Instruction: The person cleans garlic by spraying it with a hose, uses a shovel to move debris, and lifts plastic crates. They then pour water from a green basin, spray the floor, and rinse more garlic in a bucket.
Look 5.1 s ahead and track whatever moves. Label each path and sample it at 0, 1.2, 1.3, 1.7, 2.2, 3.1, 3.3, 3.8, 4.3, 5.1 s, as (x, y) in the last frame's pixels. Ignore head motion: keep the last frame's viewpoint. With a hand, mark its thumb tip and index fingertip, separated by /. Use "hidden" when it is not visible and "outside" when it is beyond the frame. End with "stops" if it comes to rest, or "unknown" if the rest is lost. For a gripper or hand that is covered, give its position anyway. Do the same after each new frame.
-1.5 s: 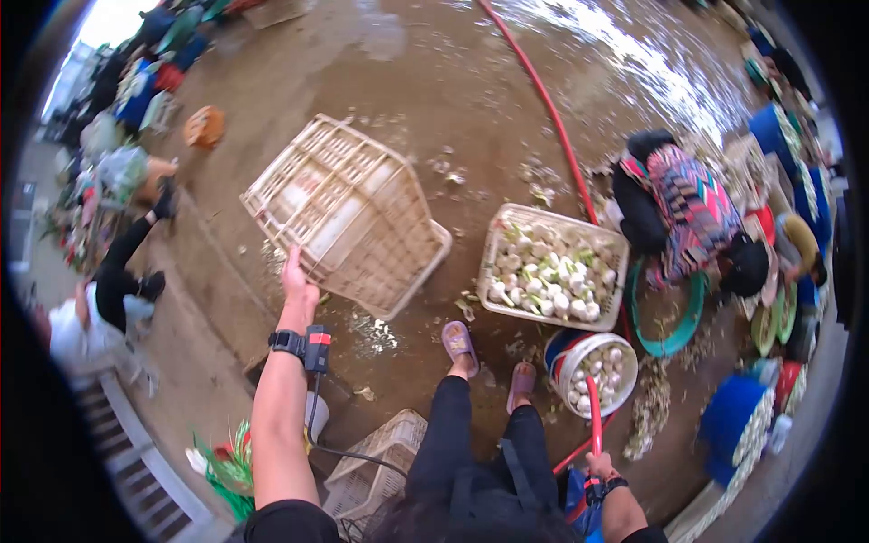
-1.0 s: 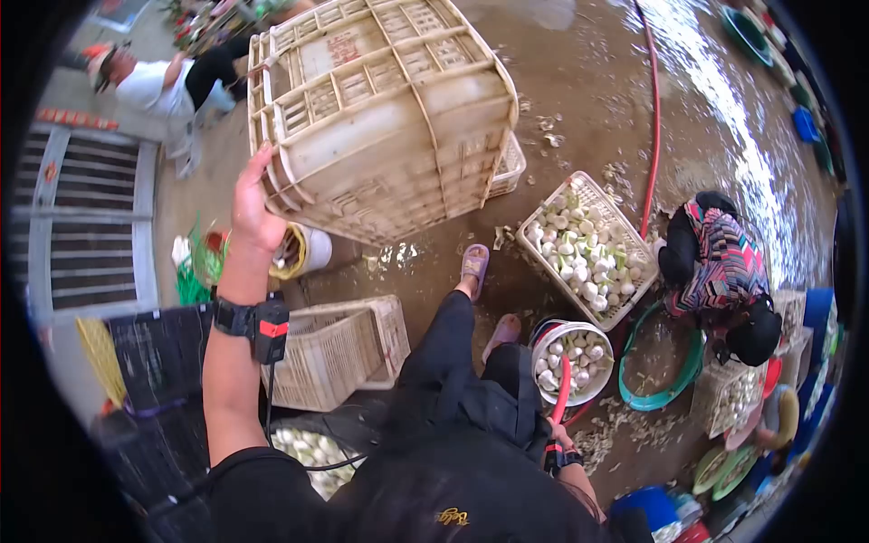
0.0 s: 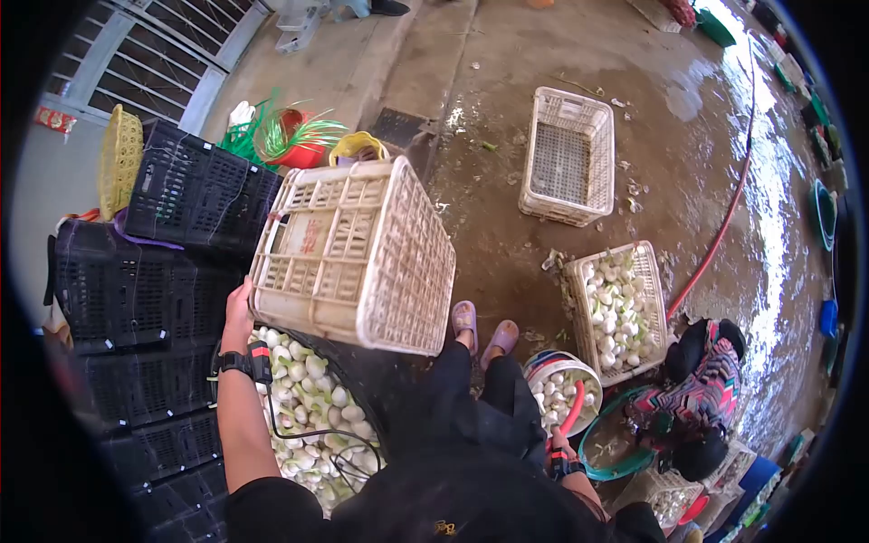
beige plastic crate: (356, 255) (345, 264) (350, 263) (345, 250) (323, 259) (333, 246) (340, 243) (338, 244) (327, 233) (329, 254)
left hand: (247, 279)/(260, 278) (312, 275)/(307, 245) (284, 269)/(275, 251) (254, 232)/(251, 232) (230, 262)/(227, 252) (334, 257)/(312, 242) (341, 267)/(318, 254) (340, 265)/(332, 270) (294, 259)/(297, 262) (300, 301)/(305, 305)

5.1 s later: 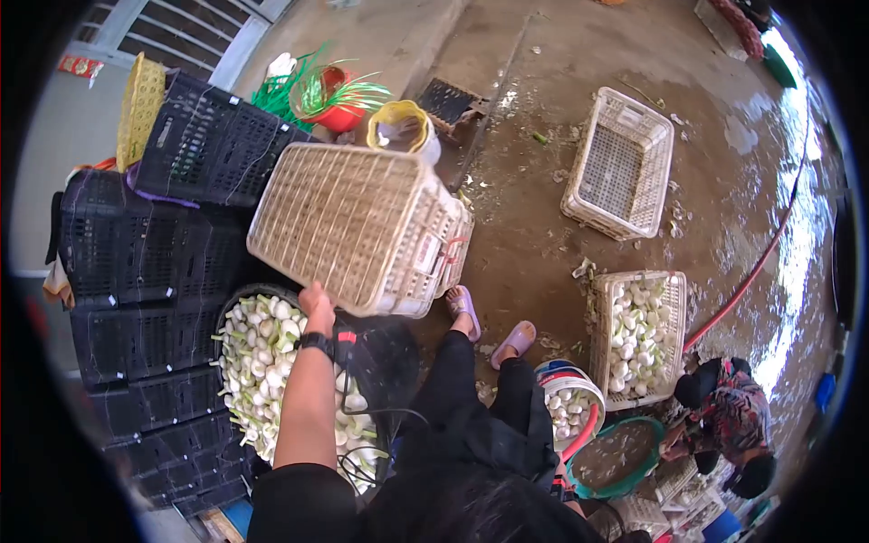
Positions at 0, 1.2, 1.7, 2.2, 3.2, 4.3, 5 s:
beige plastic crate: (356, 228) (394, 238) (394, 238) (394, 238) (394, 238) (394, 238) hidden
red hose: (581, 437) (555, 455) (555, 477) (542, 509) outside (503, 509) (509, 519)
green plastic basin: (615, 457) (615, 457) (615, 457) (615, 457) (615, 457) (610, 461) (599, 495)
left hand: (318, 281)/(323, 284) (494, 278)/(494, 272) (456, 280)/(456, 279) (519, 387)/(516, 383) (545, 520)/(546, 515) (611, 432)/(608, 436) (578, 485)/(573, 489)
right hand: (560, 448)/(553, 458) (531, 460)/(521, 463) (527, 485)/(516, 491) (518, 517)/(507, 517) outside (497, 513)/(493, 514) (501, 521)/(497, 521)

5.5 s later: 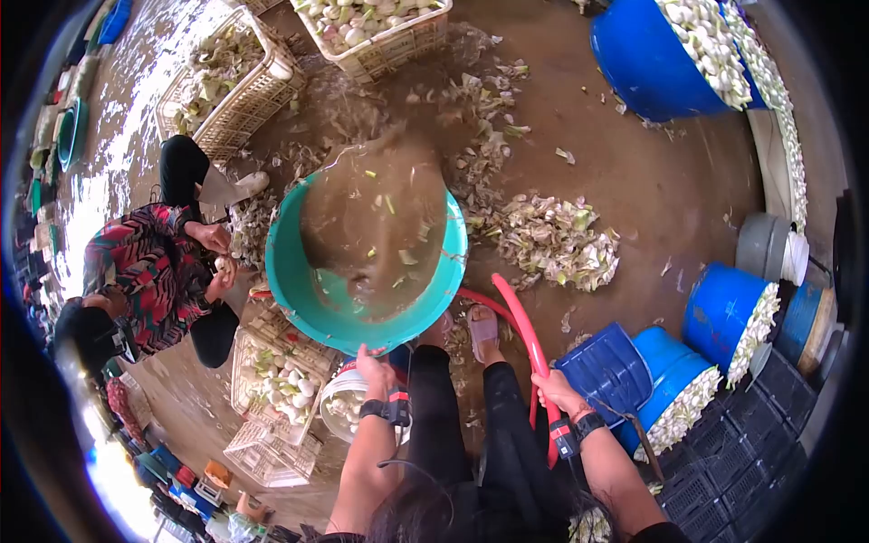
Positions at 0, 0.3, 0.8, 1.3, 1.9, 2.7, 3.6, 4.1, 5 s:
red hose: (527, 333) (522, 339) (504, 348) (478, 355) (467, 326) (491, 262) (532, 241) (524, 282) (514, 300)
green plastic basin: (367, 255) (360, 262) (347, 293) (345, 296) (379, 245) (411, 234) (443, 248) (416, 236) (441, 206)
left hand: (361, 344)/(367, 348) (338, 344)/(345, 353) (306, 346)/(309, 352) (323, 306)/(326, 321) (335, 290)/(329, 298) (358, 268)/(356, 280) (406, 264)/(389, 278) (361, 246)/(347, 254) (387, 256)/(387, 256)
right hand: (534, 377)/(537, 386) (529, 385)/(534, 395) (522, 397)/(528, 407) (506, 403)/(515, 408) (507, 370)/(516, 373) (526, 321)/(527, 324) (542, 293)/(544, 307) (538, 325)/(550, 336) (542, 352)/(539, 351)

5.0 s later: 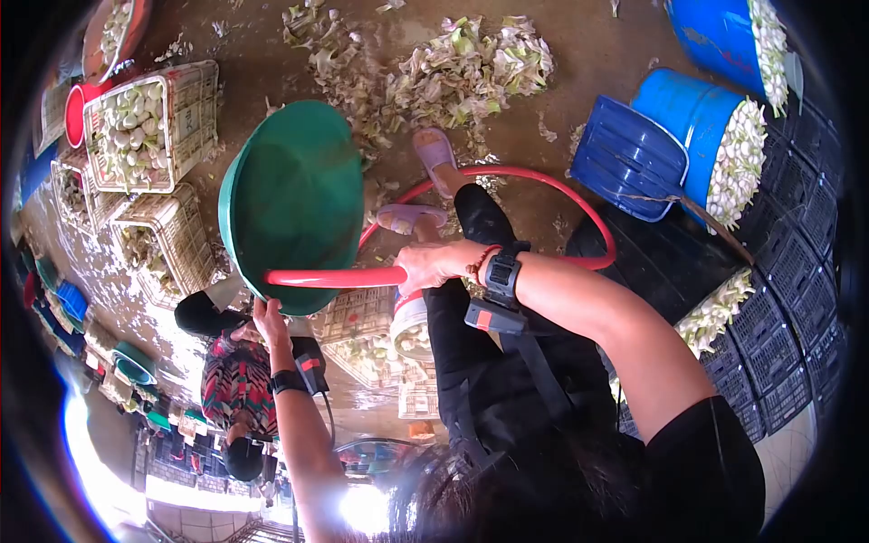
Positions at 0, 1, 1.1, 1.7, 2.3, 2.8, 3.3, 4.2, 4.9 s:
red hose: (339, 278) (336, 257) (342, 257) (381, 246) (348, 225) (397, 184) (450, 195) (455, 159) (544, 80)
green plastic basin: (293, 206) (283, 199) (284, 197) (273, 170) (301, 157) (309, 175) (246, 210) (235, 140) outside
left hand: (275, 301)/(276, 300) (250, 285)/(252, 289) (245, 277)/(247, 280) (244, 253)/(244, 253) (244, 253)/(242, 255) (241, 243)/(254, 261) (169, 279)/(176, 293) (106, 230)/(110, 240) unknown
right hand: (403, 292)/(414, 283) (409, 279)/(417, 269) (416, 278)/(427, 270) (456, 263)/(460, 255) (420, 246)/(415, 234) (449, 224)/(456, 217) (490, 235)/(506, 238) (479, 206)/(488, 212) (544, 162)/(546, 177)

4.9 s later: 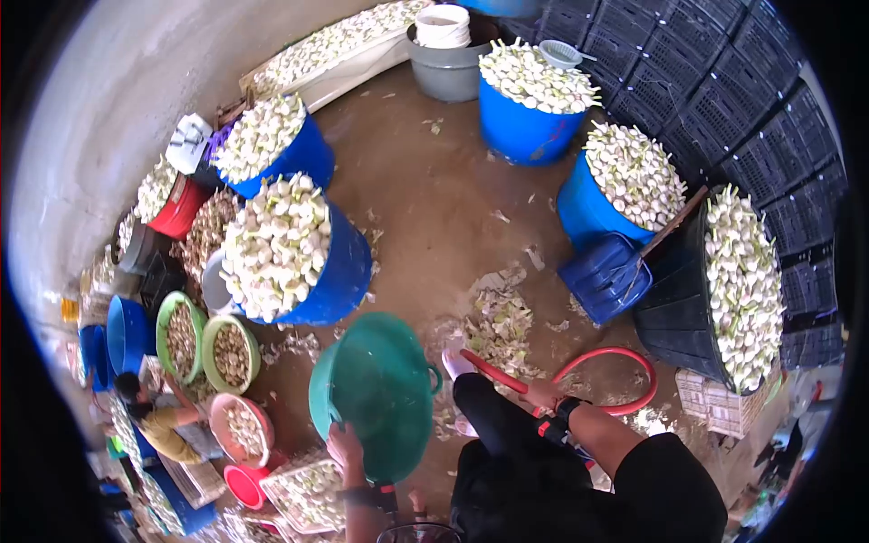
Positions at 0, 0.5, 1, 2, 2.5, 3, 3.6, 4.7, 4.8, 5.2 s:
red hose: (497, 373) (479, 238) (447, 144) (428, 99) (436, 102) (436, 101) (434, 99) (393, 147) (390, 154) (401, 175)
green plastic basin: (372, 396) (373, 252) (357, 139) (345, 55) (423, 0) outside (433, 15) stops
left hand: (347, 423)/(342, 429) (337, 233)/(330, 244) (336, 104)/(325, 116) outside outside outside (423, 94)/(410, 99) (384, 193)/(376, 200) (379, 200)/(370, 205) (373, 211)/(364, 206)
right hand: (522, 398)/(532, 396) (497, 267)/(506, 278) (461, 162)/(469, 175) (440, 104)/(448, 113) (450, 105)/(458, 117) (451, 102)/(459, 112) (445, 97)/(452, 106) (410, 140)/(417, 142) (408, 146)/(415, 147) (415, 164)/(419, 164)

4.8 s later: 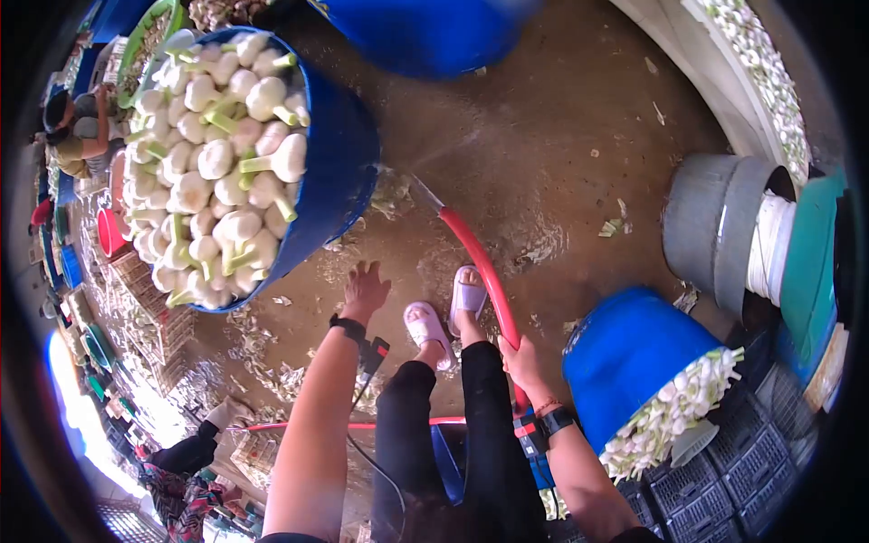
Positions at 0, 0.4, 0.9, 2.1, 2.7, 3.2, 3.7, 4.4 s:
red hose: (489, 276) (483, 252) (433, 272) (380, 365) (330, 425) (319, 453) (317, 476) (283, 462)
left hand: (387, 284)/(376, 262) (411, 206)/(415, 182) (351, 257)/(357, 239) (331, 324)/(314, 328) (297, 398)/(297, 397) (298, 440)/(303, 439) (300, 472)/(306, 468) (347, 523)/(349, 521)
right hand: (500, 338)/(505, 344) (496, 300)/(500, 304) (465, 316)/(476, 318) (420, 402)/(428, 399) (361, 455)/(368, 446) (340, 472)/(340, 462) (346, 491)/(343, 484) (301, 483)/(304, 476)

